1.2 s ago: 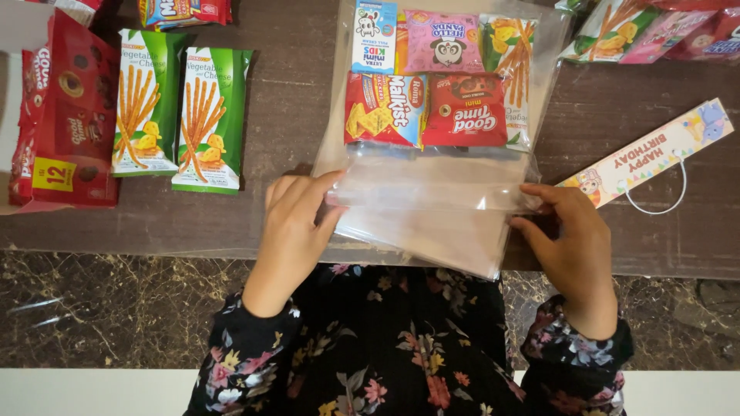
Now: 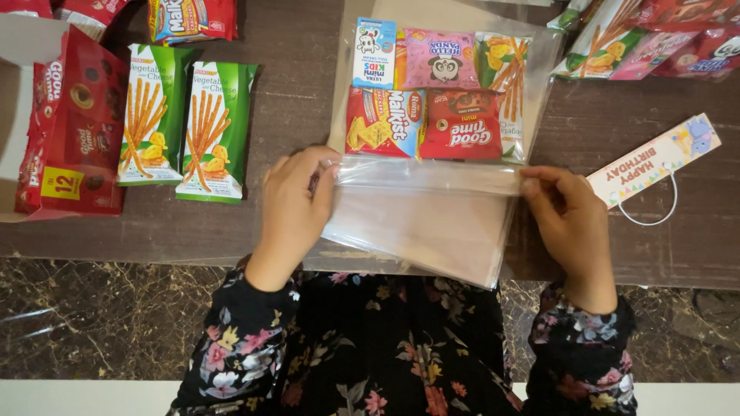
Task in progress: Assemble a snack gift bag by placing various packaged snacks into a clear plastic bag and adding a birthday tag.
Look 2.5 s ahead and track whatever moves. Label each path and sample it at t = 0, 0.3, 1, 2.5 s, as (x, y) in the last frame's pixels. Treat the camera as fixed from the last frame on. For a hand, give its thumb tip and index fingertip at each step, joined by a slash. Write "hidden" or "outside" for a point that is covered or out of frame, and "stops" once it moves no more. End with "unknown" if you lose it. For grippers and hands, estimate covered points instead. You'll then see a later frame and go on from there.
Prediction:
left hand: (332, 169)/(338, 163) (400, 192)/(393, 163) (396, 176)/(406, 175) (429, 191)/(444, 179)
right hand: (532, 190)/(526, 172) (514, 199)/(520, 173) (438, 192)/(431, 179) (547, 214)/(549, 182)

